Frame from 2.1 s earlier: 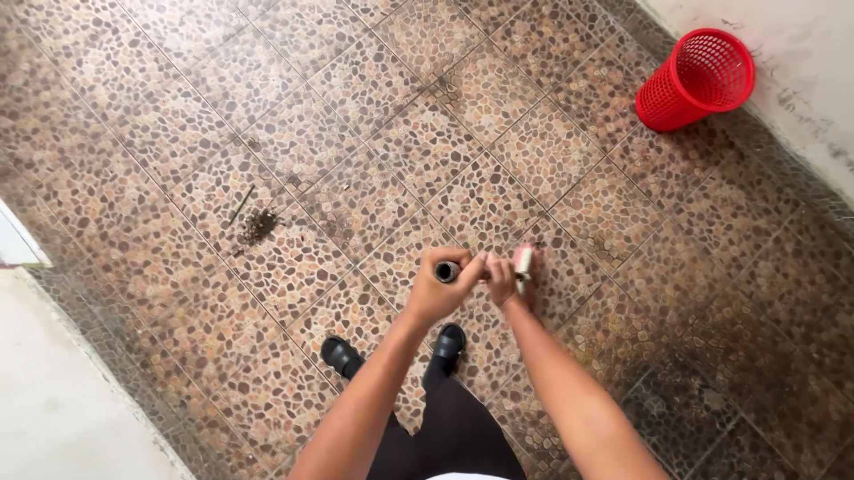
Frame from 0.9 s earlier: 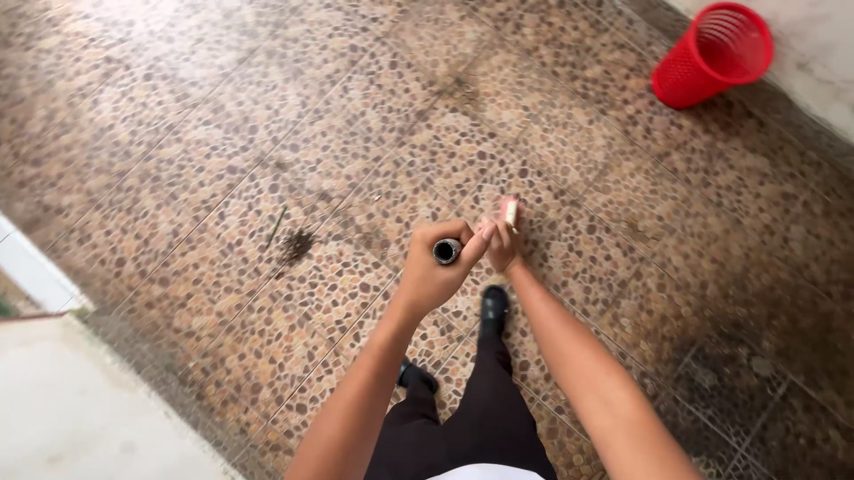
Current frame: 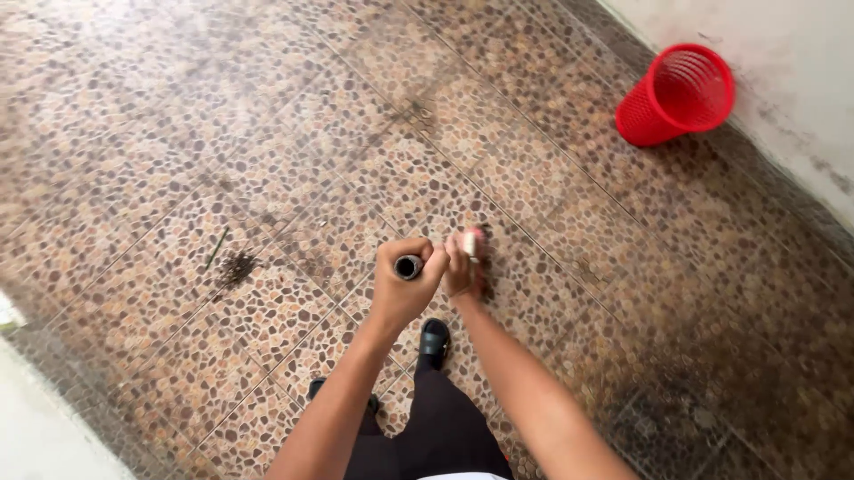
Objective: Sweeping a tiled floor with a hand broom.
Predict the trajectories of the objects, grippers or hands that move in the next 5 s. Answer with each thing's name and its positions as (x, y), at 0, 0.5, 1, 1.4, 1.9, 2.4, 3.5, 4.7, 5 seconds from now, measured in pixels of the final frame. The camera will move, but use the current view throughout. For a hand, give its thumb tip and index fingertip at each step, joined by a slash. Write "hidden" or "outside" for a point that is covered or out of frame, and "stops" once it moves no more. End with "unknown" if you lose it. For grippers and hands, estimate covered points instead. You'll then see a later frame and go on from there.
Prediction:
broom with brown handle and pink bristles: (440, 260) (419, 242) (505, 209) (490, 197) (476, 183) (517, 164) (633, 144) (565, 142) (472, 142)
left hand: (441, 249)/(424, 273) (465, 221)/(447, 253) (519, 179)/(521, 201) (495, 178)/(507, 195) (473, 133)/(485, 130) (546, 119)/(527, 133) (710, 101)/(694, 123) (610, 103)/(587, 125) (539, 110)/(520, 131)
right hand: (451, 241)/(436, 250) (411, 218)/(395, 228) (492, 204)/(475, 205) (475, 207)/(481, 189) (474, 199)/(481, 180) (513, 180)/(520, 170) (612, 155)/(602, 161) (545, 150)/(535, 161) (486, 144)/(468, 155)

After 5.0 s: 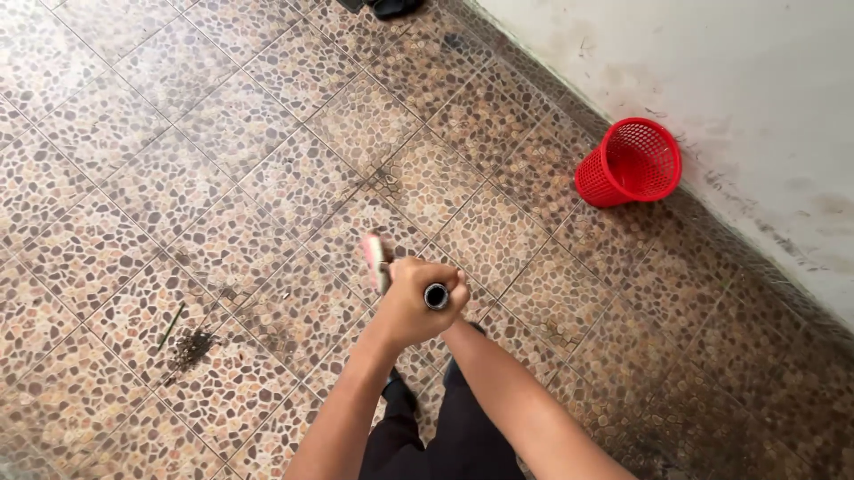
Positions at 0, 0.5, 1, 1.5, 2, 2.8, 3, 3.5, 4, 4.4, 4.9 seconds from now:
broom with brown handle and pink bristles: (406, 281) (410, 287) (402, 302) (431, 336) (542, 390) (394, 457) outside (329, 466) outside outside (312, 447)
left hand: (463, 280)/(444, 300) (399, 283)/(388, 311) (408, 314)/(382, 338) (464, 355)/(440, 386) (574, 425)/(554, 447) outside outside outside outside outside outside
right hand: (428, 265)/(410, 274) (428, 255)/(423, 260) (415, 289)/(409, 288) (441, 290)/(428, 295) (540, 355)/(516, 356) (394, 410)/(393, 417) (328, 422)/(334, 425) (356, 395)/(355, 403) (270, 426)/(272, 413) (186, 477)/(193, 478) (330, 409)/(338, 398)

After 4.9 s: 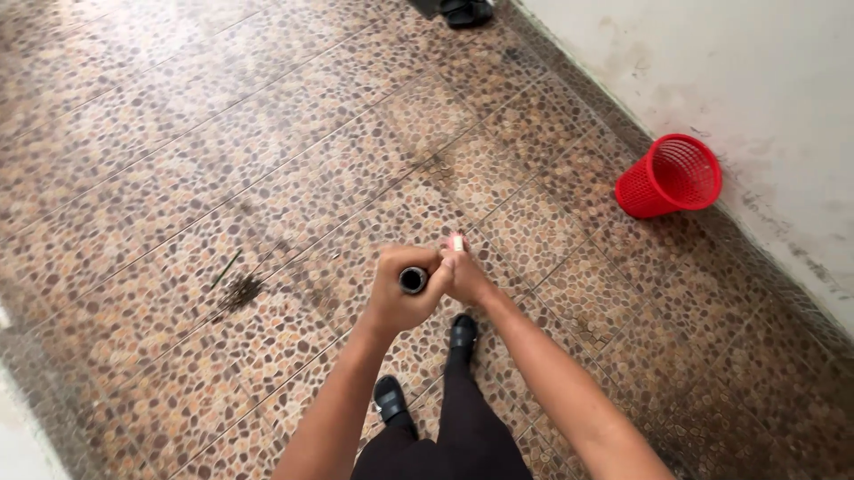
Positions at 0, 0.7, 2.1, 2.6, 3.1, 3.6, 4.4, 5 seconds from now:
broom with brown handle and pink bristles: (435, 268) (512, 202) (421, 196) (289, 204) (336, 173) (484, 156) (478, 127) (524, 136)
left hand: (448, 261)/(429, 283) (530, 184)/(523, 200) (410, 169)/(401, 190) (296, 168)/(295, 181) (309, 137)/(301, 162) (486, 134)/(473, 149) (536, 95)/(524, 109) (528, 105)/(520, 125)
right hand: (428, 273)/(433, 269) (490, 214)/(495, 212) (414, 212)/(414, 214) (297, 203)/(290, 209) (348, 192)/(341, 196) (474, 164)/(479, 174) (480, 136)/(471, 142) (508, 153)/(510, 159)

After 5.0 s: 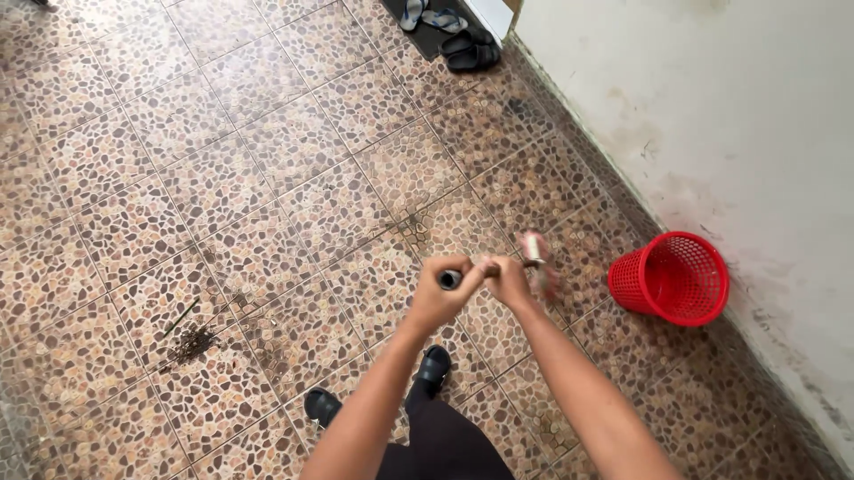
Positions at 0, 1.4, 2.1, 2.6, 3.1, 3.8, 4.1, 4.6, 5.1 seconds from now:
broom with brown handle and pink bristles: (491, 271) (500, 255) (399, 266) (399, 239) (497, 227) (624, 190) (611, 186) (586, 157) (574, 179)
left hand: (483, 270)/(471, 292) (508, 252)/(498, 271) (457, 256)/(455, 268) (399, 236)/(387, 255) (496, 227)/(473, 239) (655, 183)/(636, 194) (653, 170)/(646, 184) (646, 147)/(635, 156) (597, 160)/(581, 176)
right hand: (483, 266)/(484, 272) (485, 254)/(491, 259) (381, 261)/(386, 264) (403, 233)/(407, 242) (491, 217)/(501, 229) (598, 189)/(602, 197) (584, 189)/(589, 193) (574, 149)/(560, 152) (553, 191)/(558, 197)

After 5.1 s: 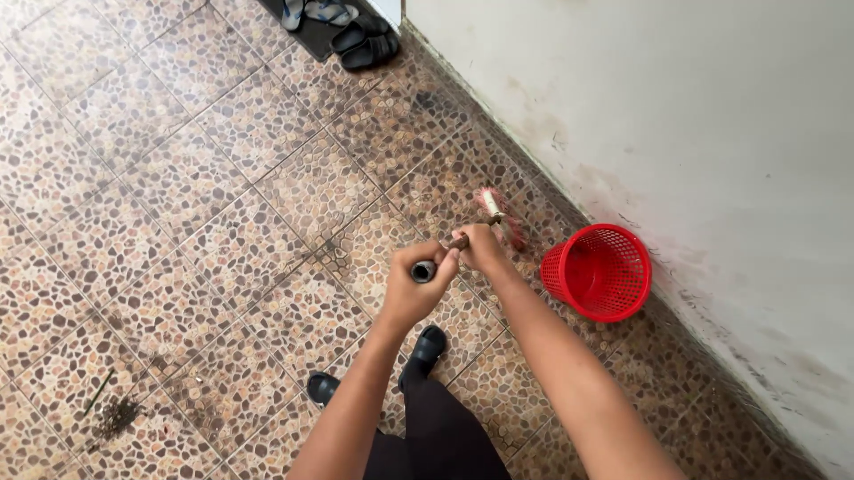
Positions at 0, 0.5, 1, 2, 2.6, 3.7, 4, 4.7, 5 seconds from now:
broom with brown handle and pink bristles: (458, 243) (353, 280) (175, 355) (480, 268) (464, 254) (400, 260) (440, 264) (396, 305) (251, 345)
left hand: (455, 254)/(441, 275) (336, 311)/(320, 323) (175, 386)/(172, 394) (483, 291)/(467, 305) (509, 272)/(483, 289) (435, 258)/(415, 284) (448, 277)/(430, 301) (382, 331)/(358, 344) (272, 379)/(264, 389)
right hand: (452, 237)/(459, 243) (357, 263)/(368, 265) (213, 325)/(212, 330) (471, 250)/(478, 256) (456, 245)/(454, 246) (395, 241)/(386, 246) (436, 257)/(444, 257) (397, 287)/(394, 289) (284, 315)/(268, 318)

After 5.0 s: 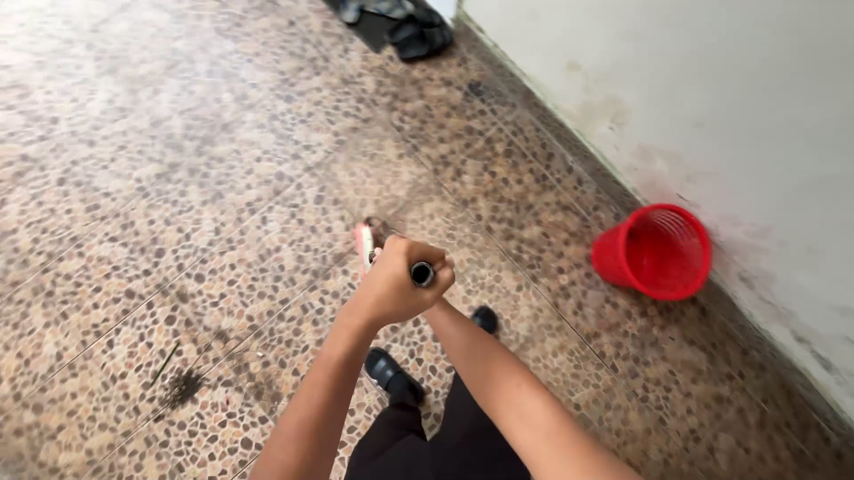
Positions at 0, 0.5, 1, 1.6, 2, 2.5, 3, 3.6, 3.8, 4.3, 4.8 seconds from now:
broom with brown handle and pink bristles: (394, 264) (372, 276) (324, 306) (237, 314) (340, 301) (235, 346) (256, 397) (387, 428) (356, 442) outside outside
left hand: (448, 269)/(441, 279) (337, 283)/(334, 290) (272, 302)/(284, 328) (207, 309)/(216, 327) (296, 307)/(303, 324) (252, 339)/(249, 366) (219, 443)/(222, 459) (343, 464)/outside outside outside outside
right hand: (401, 252)/(386, 255) (382, 270)/(373, 264) (333, 288)/(338, 293) (245, 290)/(253, 292) (352, 291)/(349, 290) (237, 325)/(252, 326) (269, 354)/(273, 347) (405, 403)/(402, 388) (379, 412)/(375, 402) (192, 431)/(181, 441) (222, 418)/(226, 417)

